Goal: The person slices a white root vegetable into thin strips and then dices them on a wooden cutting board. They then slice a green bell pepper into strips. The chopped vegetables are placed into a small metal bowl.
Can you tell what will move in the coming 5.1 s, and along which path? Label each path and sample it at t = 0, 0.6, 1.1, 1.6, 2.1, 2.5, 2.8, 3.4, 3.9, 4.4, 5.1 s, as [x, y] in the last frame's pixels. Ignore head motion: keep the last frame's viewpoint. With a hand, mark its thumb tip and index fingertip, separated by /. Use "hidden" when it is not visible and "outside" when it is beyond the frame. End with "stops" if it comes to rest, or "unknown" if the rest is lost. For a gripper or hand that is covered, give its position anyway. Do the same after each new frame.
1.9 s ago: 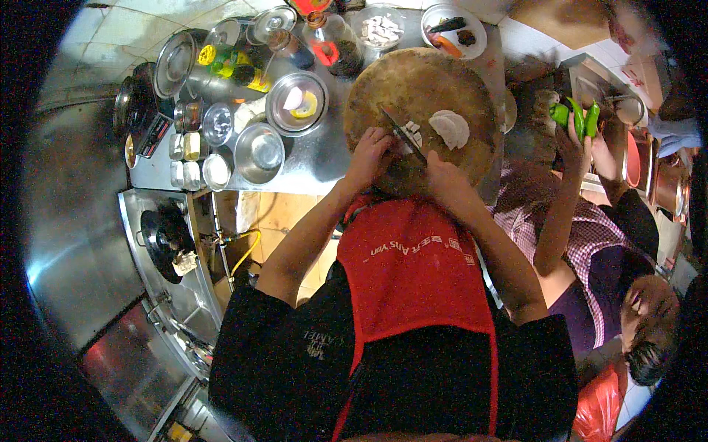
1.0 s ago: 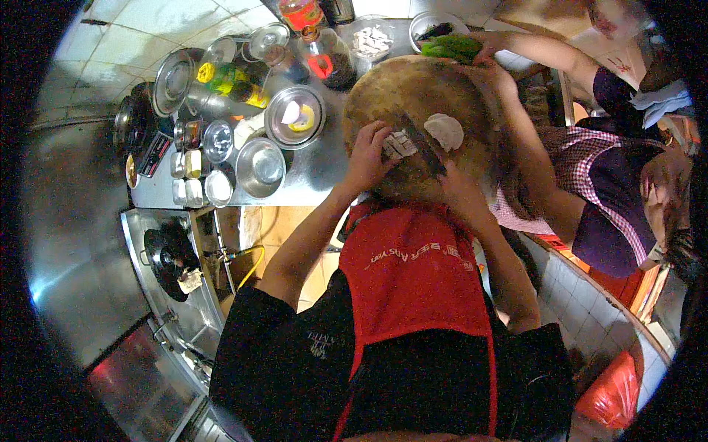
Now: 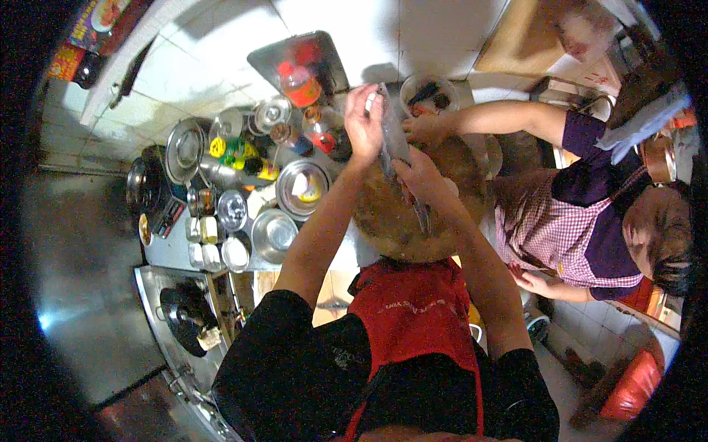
steel cleaver: [398, 149] [466, 239] [457, 218] [420, 214] [413, 207] [412, 207] [412, 209] [418, 217] [455, 206] [437, 214] [414, 202]
diced white root vegetable: [374, 102] [363, 113] stops
white root vegetable slices: [442, 195] [442, 195] [409, 212] [405, 212] [407, 212] [410, 213] [409, 209] [413, 207] [418, 204] [408, 207] [410, 213]
left hand: [380, 101]/[374, 91] [426, 178]/[433, 168] [403, 226]/[410, 215] [407, 227]/[407, 215] [409, 230]/[411, 214] [404, 227]/[407, 215] [405, 229]/[408, 216] [401, 230]/[404, 220] [407, 206]/[419, 194] [407, 221]/[400, 207] [406, 219]/[404, 208]
right hand: [394, 162]/[397, 156] [476, 268]/[481, 261] [468, 240]/[472, 234] [445, 238]/[445, 231] [436, 231]/[435, 222] [441, 232]/[440, 224] [442, 232]/[440, 226] [442, 236]/[441, 230] [464, 231]/[469, 222] [451, 236]/[457, 232] [437, 225]/[435, 216]

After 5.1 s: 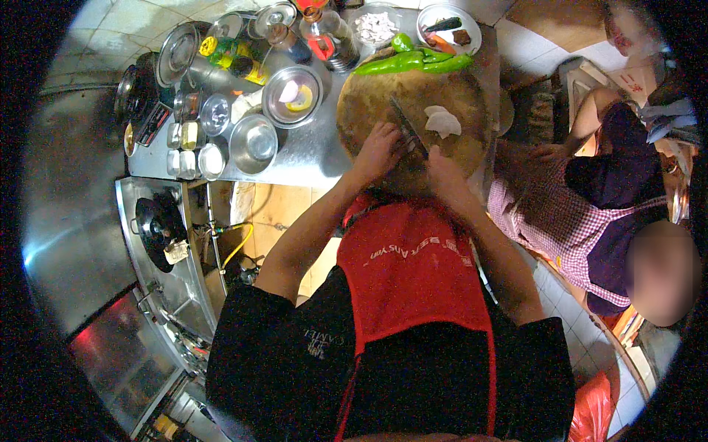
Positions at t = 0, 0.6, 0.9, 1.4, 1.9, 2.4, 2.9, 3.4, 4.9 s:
steel cleaver: [412, 131] [405, 122] [400, 130] [409, 145] [404, 144] [433, 166] [402, 82] [499, 153] [430, 135]
white root vegetable slices: [405, 144] [405, 135] [403, 132] [403, 136] [405, 133] [415, 147] [378, 29] stops
white root vegetable slices: [442, 122] [442, 122] [442, 122] [442, 122] [442, 122] [442, 122] [442, 122] [447, 123] [411, 137]
left hand: [399, 149]/[399, 136] [400, 148]/[398, 138] [398, 149]/[397, 140] [392, 151]/[388, 142] [391, 152]/[388, 135] [422, 148]/[417, 127] [382, 29]/[378, 19] [445, 111]/[457, 96] [403, 153]/[408, 140]
right hand: [432, 164]/[432, 153] [425, 156]/[429, 150] [421, 164]/[424, 156] [434, 176]/[437, 171] [422, 172]/[430, 166] [433, 192]/[435, 186] [401, 98]/[404, 89] [493, 176]/[496, 172] [451, 168]/[451, 159]

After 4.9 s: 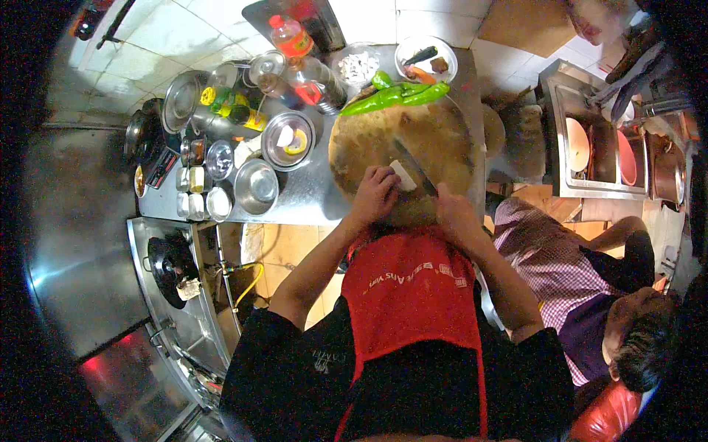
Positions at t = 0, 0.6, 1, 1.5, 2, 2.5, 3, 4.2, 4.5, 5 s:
steel cleaver: [418, 171] [410, 183] [409, 183] [413, 194] [406, 186] [448, 173] [417, 182] [408, 179] [409, 189] [400, 168]
left hand: [395, 191]/[397, 178] [399, 196]/[400, 178] [400, 199]/[400, 180] [395, 199]/[397, 183] [393, 196]/[395, 185] [391, 186]/[408, 169] [399, 191]/[388, 168] [394, 195]/[397, 182] [394, 194]/[396, 182] [389, 186]/[388, 174]
right hand: [441, 201]/[440, 192] [435, 215]/[437, 211] [430, 213]/[432, 205] [441, 225]/[441, 213] [428, 214]/[429, 207] [454, 201]/[461, 200] [433, 210]/[436, 202] [428, 212]/[433, 204] [427, 215]/[428, 203] [424, 201]/[427, 191]

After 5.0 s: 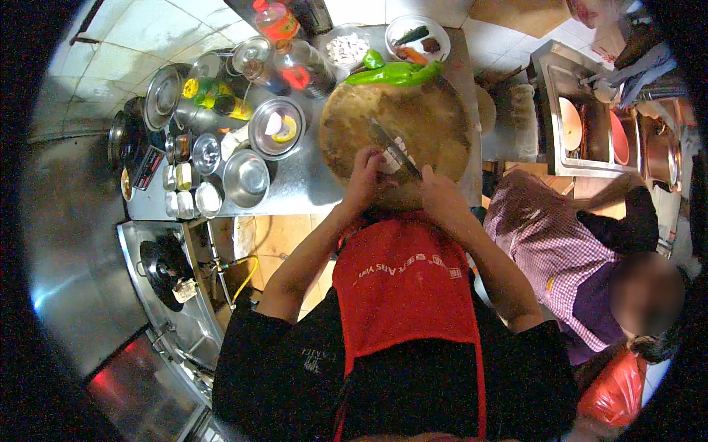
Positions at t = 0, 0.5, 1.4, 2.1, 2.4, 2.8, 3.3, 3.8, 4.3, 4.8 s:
steel cleaver: [398, 152] [397, 167] [399, 190] [442, 187] [406, 187] [379, 167] [411, 86] [439, 182] [412, 162] [414, 155]
white root vegetable slices: [393, 156] [395, 149] [396, 167] [402, 179] [397, 188] [372, 149] [362, 58] [354, 55] stops
long green pepper: [381, 74] [381, 74] [381, 74] [381, 74] [381, 74] [381, 74] [381, 74] [381, 74] [391, 105] [400, 189]
left hand: [386, 171]/[385, 159] [379, 172]/[383, 163] [377, 192]/[381, 182] [404, 190]/[411, 159] [406, 195]/[400, 172] [378, 156]/[371, 139] [364, 48]/[362, 44] [369, 69]/[369, 55] [381, 116]/[381, 98] [400, 200]/[403, 164]
right hand: [424, 186]/[427, 176] [424, 194]/[425, 183] [425, 212]/[425, 204] [444, 205]/[445, 203] [411, 213]/[412, 206] [387, 192]/[387, 178] [410, 109]/[414, 104] [445, 218]/[449, 201] [435, 192]/[427, 175] [428, 175]/[423, 164]

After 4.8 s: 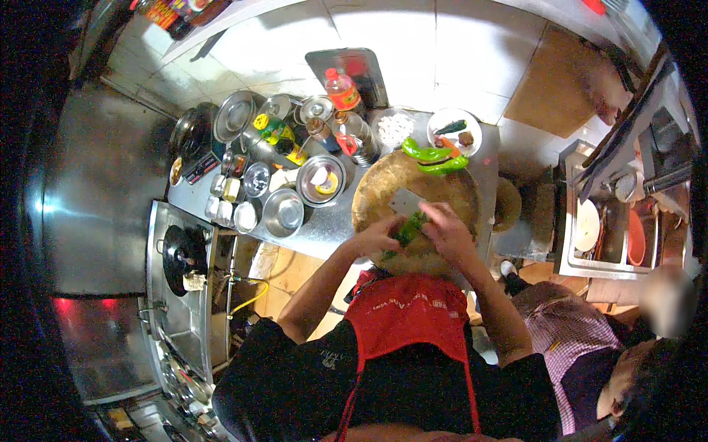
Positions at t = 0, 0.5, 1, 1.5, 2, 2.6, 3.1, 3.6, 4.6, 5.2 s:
steel cleaver: [415, 208] [415, 208] [415, 208] [415, 208] [415, 208] [415, 208] [415, 208] [415, 208] [428, 210] [475, 233]
long green pepper: [406, 233] [408, 278] [415, 270] [433, 241] [426, 258] [427, 235] [442, 223] [416, 213] [401, 204] [434, 229]
left hand: [404, 245]/[415, 218] [410, 295]/[419, 278] [420, 282]/[428, 264] [435, 253]/[429, 233] [422, 257]/[422, 249] [436, 254]/[427, 230] [434, 240]/[432, 226] [418, 237]/[411, 217] [395, 215]/[399, 208] [427, 238]/[440, 219]
right hand: [430, 223]/[428, 213] [425, 274]/[423, 267] [425, 266]/[422, 259] [448, 242]/[449, 234] [433, 257]/[435, 255] [447, 238]/[450, 235] [472, 219]/[475, 216] [490, 204]/[493, 193] [459, 238]/[459, 227] [479, 255]/[478, 261]

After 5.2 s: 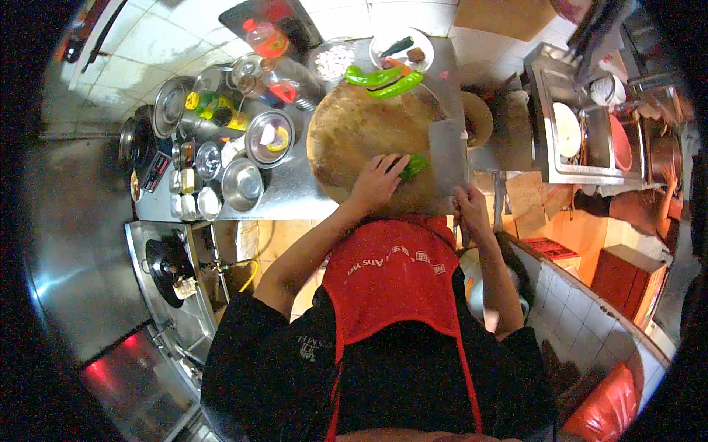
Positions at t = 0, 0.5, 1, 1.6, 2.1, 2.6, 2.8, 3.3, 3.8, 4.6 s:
steel cleaver: [448, 166] [419, 173] [391, 176] [437, 195] [413, 162] [392, 159] [395, 154] [386, 154] [387, 159] [377, 157]
long green pepper: [403, 169] [402, 170] [396, 170] [381, 155] [361, 164] [359, 163] [360, 164] [364, 160] [366, 161] [369, 158]
left hand: [397, 179]/[407, 156] [396, 185]/[406, 160] [393, 187]/[397, 156] [367, 170]/[374, 148] [373, 167]/[376, 157] [380, 174]/[384, 161] [378, 173]/[383, 160] [381, 178]/[382, 163] [375, 181]/[378, 163] [369, 177]/[371, 163]
right hand: [457, 188]/[457, 195] [432, 195]/[433, 200] [401, 201]/[400, 200] [442, 225]/[447, 224] [431, 186]/[438, 184] [419, 186]/[418, 177] [420, 182]/[418, 173] [413, 181]/[413, 172] [410, 184]/[412, 175] [402, 185]/[405, 178]

